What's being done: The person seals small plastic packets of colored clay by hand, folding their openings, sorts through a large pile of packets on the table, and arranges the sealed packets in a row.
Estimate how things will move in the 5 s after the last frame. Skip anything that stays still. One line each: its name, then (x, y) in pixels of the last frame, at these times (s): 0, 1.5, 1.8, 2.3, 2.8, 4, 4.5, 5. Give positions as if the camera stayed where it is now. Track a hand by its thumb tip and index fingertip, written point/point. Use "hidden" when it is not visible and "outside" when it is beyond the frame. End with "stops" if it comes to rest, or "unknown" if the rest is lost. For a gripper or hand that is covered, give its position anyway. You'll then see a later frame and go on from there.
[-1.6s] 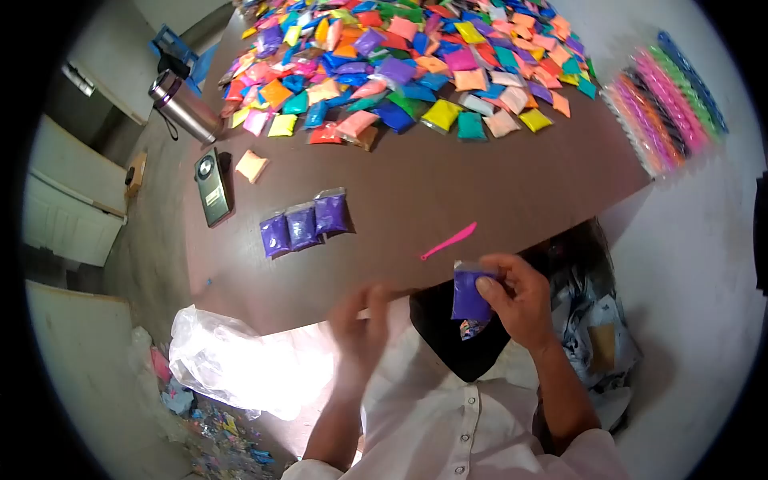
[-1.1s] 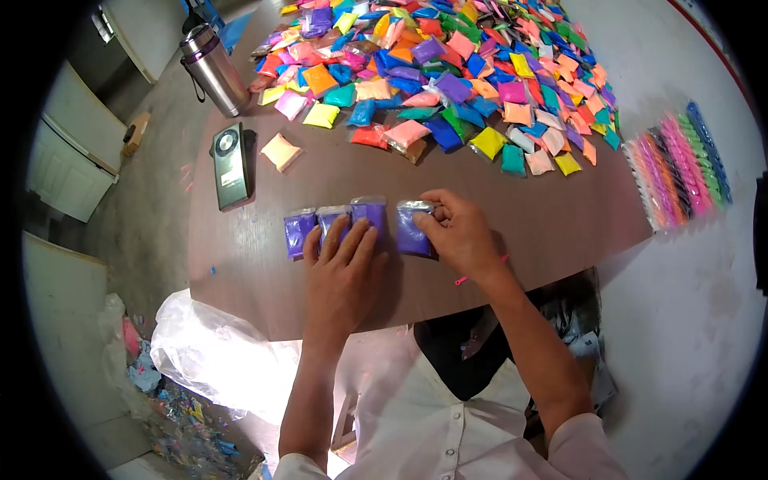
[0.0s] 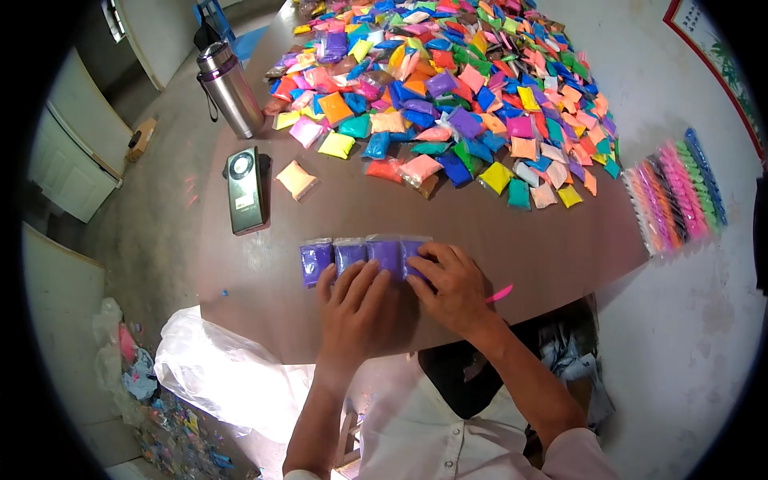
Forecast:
purple clay packet: (332, 52) (332, 52) (331, 57) (339, 58) (539, 278) (514, 376) (506, 385) (506, 391)
left hand: (387, 293)/(384, 273) (508, 372)/(503, 362) (505, 356)/(496, 352) (507, 353)/(496, 348) (530, 339)/(521, 331) (540, 379)/(534, 376) (531, 383)/(530, 381) (536, 385)/(528, 386)
right hand: (415, 279)/(415, 263) (389, 61)/(390, 58) (326, 61)/(326, 61) (333, 49)/(337, 41) (549, 278)/(560, 261) (547, 383)/(544, 376) (540, 391)/(538, 384) (537, 397)/(531, 388)

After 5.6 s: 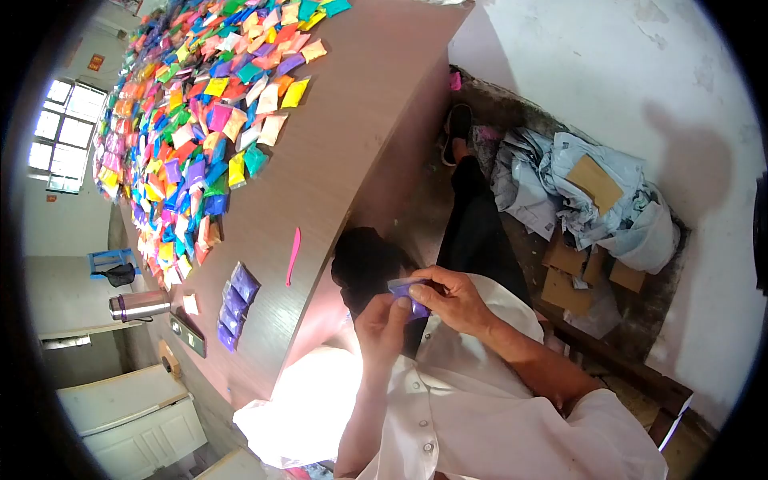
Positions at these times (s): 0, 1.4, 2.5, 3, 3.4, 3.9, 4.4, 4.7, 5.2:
left hand: (404, 298)/(408, 300) (406, 298)/(407, 301) (396, 301)/(398, 301) (394, 303)/(393, 299) (395, 303)/(393, 298) (396, 305)/(398, 302) (391, 302)/(397, 304) stops
right hand: (415, 290)/(410, 284) (415, 288)/(408, 278) (411, 305)/(408, 293) (413, 314)/(409, 304) (412, 313)/(410, 305) (409, 310)/(406, 303) (414, 302)/(407, 296) stops

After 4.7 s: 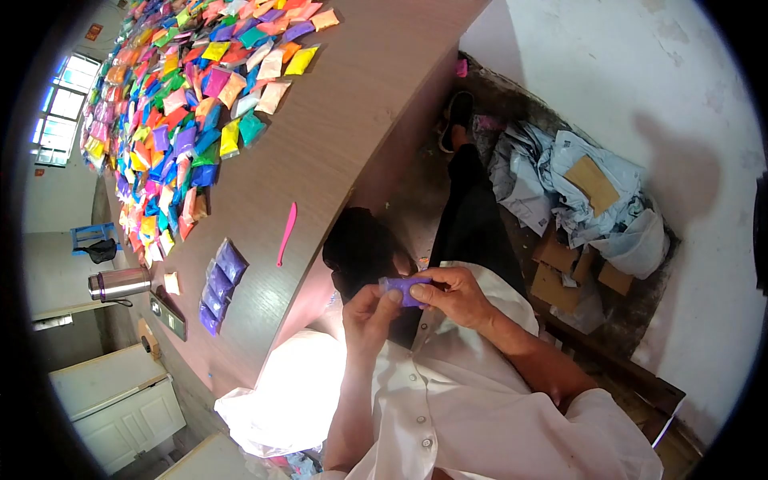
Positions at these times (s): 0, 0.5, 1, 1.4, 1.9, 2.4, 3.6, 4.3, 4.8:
purple clay packet: (404, 290) (404, 292) (403, 282) (436, 249) (421, 240) (406, 279) (405, 316) (320, 399) (302, 347)
pink plastic knife: (288, 233) (288, 233) (288, 233) (300, 203) (305, 146) stops
left hand: (395, 292)/(396, 296) (398, 296)/(396, 298) (363, 283)/(360, 280) (329, 234)/(300, 213) (387, 227)/(366, 207) (386, 266)/(389, 261) (401, 324)/(401, 319) (305, 389)/(312, 379) (280, 342)/(287, 338)
right hand: (416, 290)/(407, 282) (414, 293)/(405, 283) (416, 283)/(409, 273) (446, 252)/(440, 242) (432, 248)/(425, 230) (416, 265)/(408, 259) (417, 311)/(409, 298) (325, 399)/(313, 388) (304, 347)/(297, 334)

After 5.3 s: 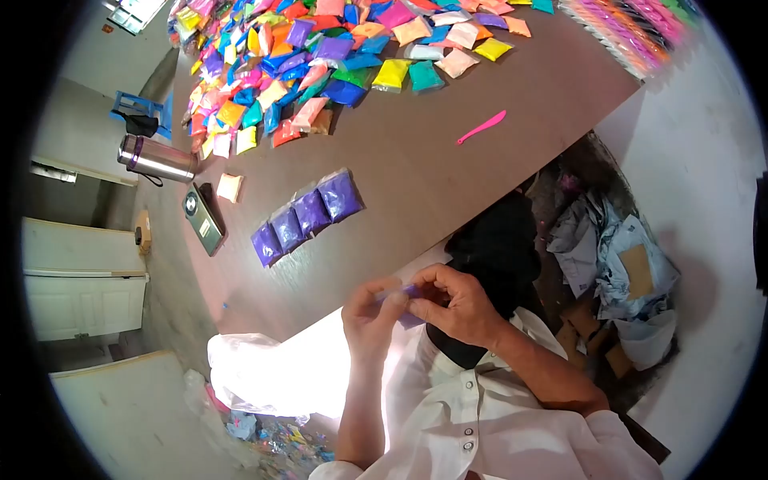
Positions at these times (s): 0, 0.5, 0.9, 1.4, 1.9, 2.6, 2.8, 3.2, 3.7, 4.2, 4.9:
purple clay packet: (408, 304) (401, 301) (403, 307) (412, 306) (423, 299) (423, 300) (426, 306) (434, 297) (419, 301) (428, 300) (432, 304)
left hand: (395, 289)/(396, 288) (376, 294)/(380, 293) (382, 295)/(384, 294) (401, 301)/(398, 299) (420, 304)/(411, 298) (403, 302)/(403, 301) (402, 294)/(402, 294) (373, 287)/(389, 290) (397, 297)/(401, 295) (410, 301)/(415, 306) (435, 312)/(433, 312)
right hand: (412, 302)/(411, 287) (404, 312)/(405, 293) (413, 316)/(409, 305) (423, 321)/(417, 303) (435, 313)/(429, 298) (436, 309)/(432, 301) (436, 313)/(429, 301) (439, 313)/(436, 294) (445, 312)/(445, 292) (444, 293)/(438, 288) (441, 290)/(434, 288)

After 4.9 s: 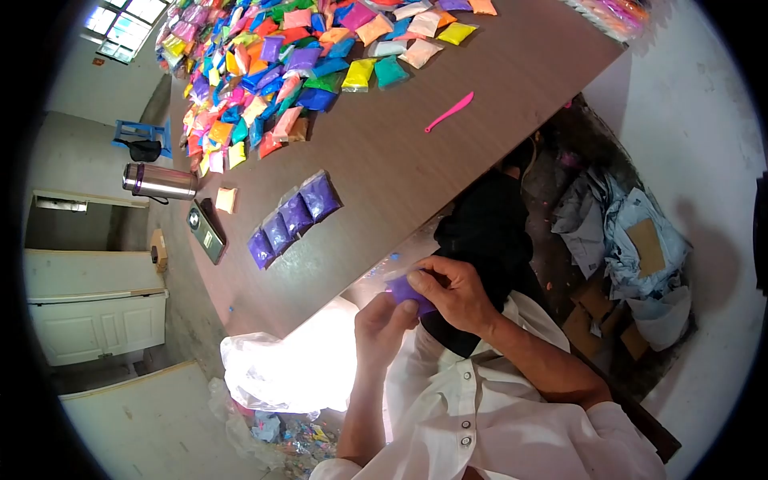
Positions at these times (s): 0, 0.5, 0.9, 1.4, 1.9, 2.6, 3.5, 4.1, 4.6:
purple clay packet: (409, 293) (415, 289) (410, 297) (357, 297) (243, 265) (247, 254) (237, 260) (235, 259) (242, 253)
left hand: (413, 301)/(413, 302) (419, 303)/(417, 298) (399, 294)/(401, 290) (335, 289)/(347, 292) (223, 257)/(237, 267) (238, 240)/(250, 247) (218, 246)/(236, 251) (217, 247)/(234, 255) (239, 240)/(240, 240)
right hand: (414, 279)/(409, 278) (419, 273)/(411, 271) (411, 281)/(409, 279) (350, 279)/(351, 281) (337, 205)/(336, 202) (351, 189)/(348, 186) stops

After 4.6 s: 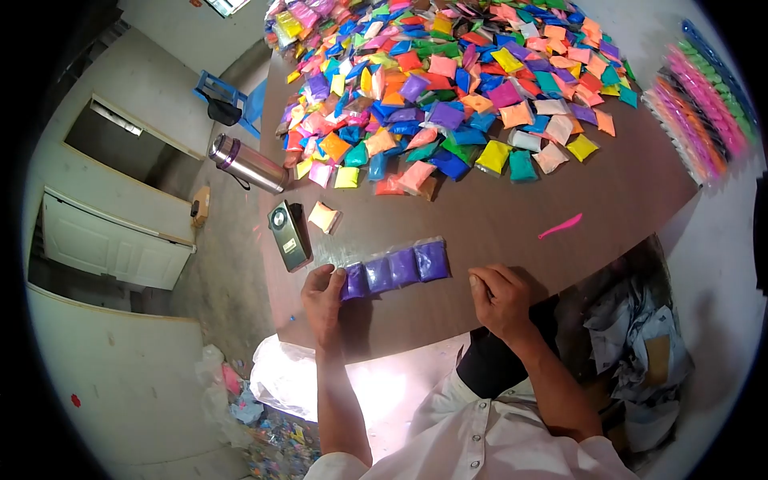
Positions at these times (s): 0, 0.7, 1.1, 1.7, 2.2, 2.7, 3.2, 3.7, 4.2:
left hand: (340, 269)/(337, 268) (313, 278)/(310, 275) (314, 278)/(312, 277) (338, 301)/(340, 282) (369, 293)/(371, 274) (397, 282)/(403, 267) (423, 272)/(430, 256) (415, 173)/(400, 153) (433, 79)/(406, 46)

